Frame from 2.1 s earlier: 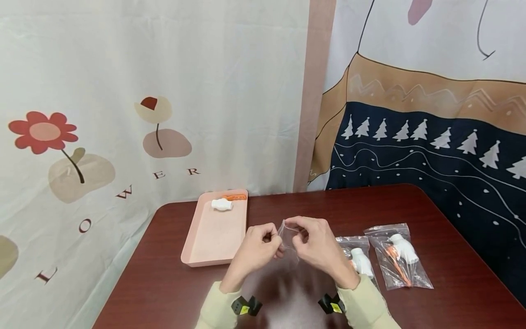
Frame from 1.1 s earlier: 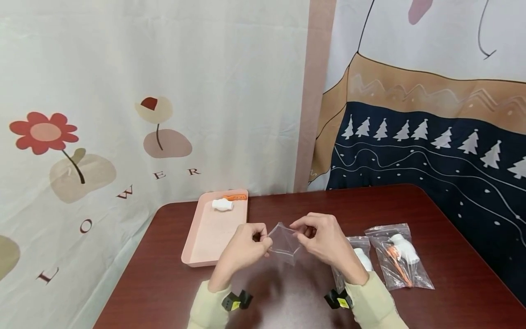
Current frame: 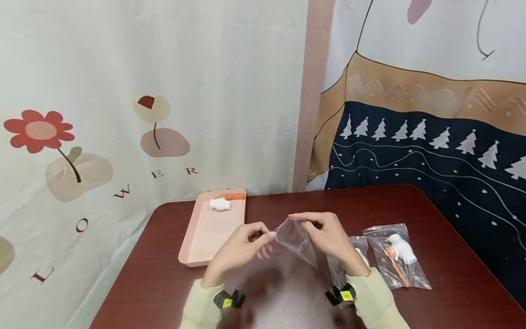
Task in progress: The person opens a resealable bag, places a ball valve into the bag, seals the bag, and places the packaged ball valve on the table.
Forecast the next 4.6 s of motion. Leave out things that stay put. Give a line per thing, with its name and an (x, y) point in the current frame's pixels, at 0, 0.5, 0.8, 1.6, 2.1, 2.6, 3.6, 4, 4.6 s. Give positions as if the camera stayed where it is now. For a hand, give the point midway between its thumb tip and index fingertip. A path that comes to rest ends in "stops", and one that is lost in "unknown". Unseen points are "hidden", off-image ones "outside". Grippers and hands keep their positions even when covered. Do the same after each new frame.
left hand: (266, 240) (247, 228) (238, 220) (226, 202) (221, 201) (220, 204) (222, 206) (222, 204) (225, 202)

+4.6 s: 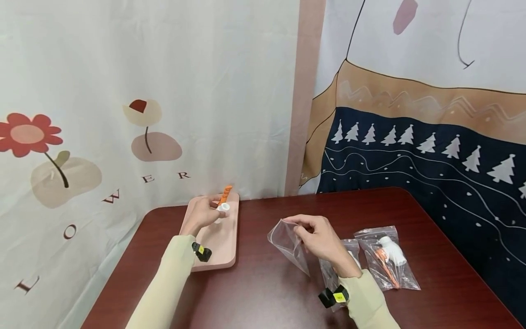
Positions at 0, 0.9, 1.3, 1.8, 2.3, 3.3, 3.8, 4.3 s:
clear resealable plastic bag: (289, 244) (289, 244) (288, 245) (288, 245) (289, 250) (298, 254) (298, 254) (295, 249)
white ball valve with orange handle: (224, 203) (243, 208) (253, 208) (259, 206) (270, 214) (279, 232) (278, 233) (280, 238)
left hand: (217, 206) (237, 207) (246, 207) (254, 207) (266, 218) (277, 237) stops

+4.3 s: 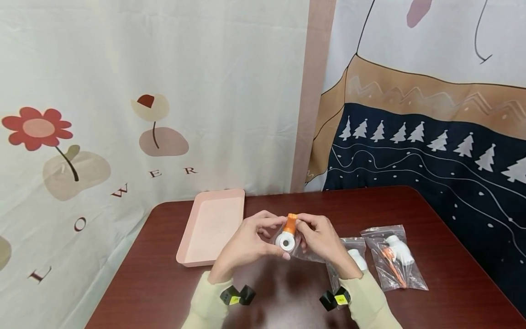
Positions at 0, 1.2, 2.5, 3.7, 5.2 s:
clear resealable plastic bag: (301, 247) (288, 243) (274, 242) (285, 240) (285, 233)
white ball valve with orange handle: (287, 236) (288, 251) (272, 248) (290, 245) (291, 238)
left hand: (283, 238) (278, 230) (260, 219) (263, 220) (262, 216)
right hand: (285, 223) (281, 222) (278, 254) (291, 226) (295, 214)

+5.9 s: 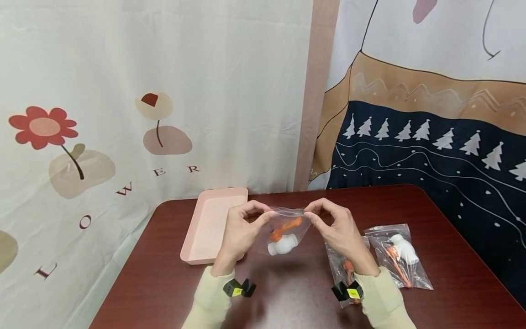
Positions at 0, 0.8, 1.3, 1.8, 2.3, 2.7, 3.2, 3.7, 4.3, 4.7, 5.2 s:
clear resealable plastic bag: (286, 232) (289, 244) (288, 246) (293, 245) (290, 243) (287, 241) (284, 238) (283, 237) (279, 234) stops
white ball valve with orange handle: (284, 239) (288, 252) (288, 254) (293, 251) (290, 251) (286, 249) (283, 247) (281, 246) (277, 243) stops
left hand: (268, 215) (283, 227) (282, 227) (286, 228) (282, 224) (277, 222) (272, 218) (268, 217) (262, 214) (257, 212) (262, 212)
right hand: (298, 215) (284, 230) (286, 231) (287, 230) (286, 230) (287, 229) (289, 229) (290, 228) (294, 227) stops

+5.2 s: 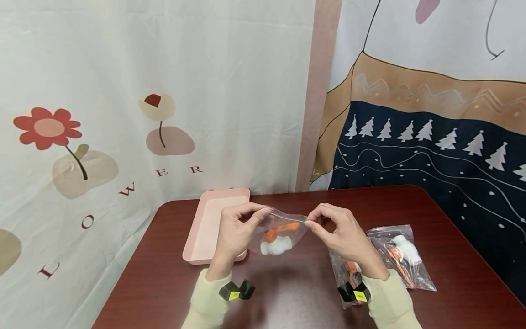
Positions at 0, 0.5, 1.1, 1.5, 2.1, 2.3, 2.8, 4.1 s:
clear resealable plastic bag: (279, 233) (286, 247) (287, 246) (286, 244) (280, 239) (278, 238) (274, 236) (289, 241)
white ball valve with orange handle: (277, 240) (286, 255) (287, 255) (286, 253) (278, 248) (275, 248) (271, 246) (294, 253)
left hand: (265, 212) (286, 225) (282, 222) (278, 221) (267, 215) (263, 213) (258, 211) (277, 235)
right hand: (299, 225) (287, 232) (289, 231) (289, 232) (291, 233) (291, 233) (293, 234) (293, 219)

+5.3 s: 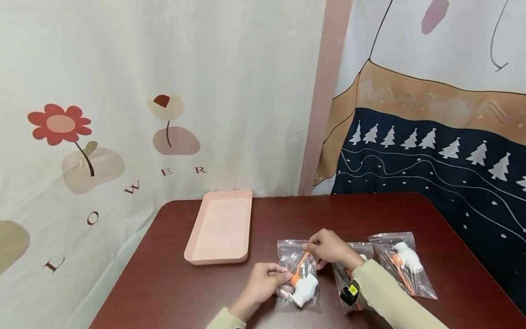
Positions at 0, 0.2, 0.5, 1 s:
left hand: (284, 277) (285, 277) (283, 283) (274, 273)

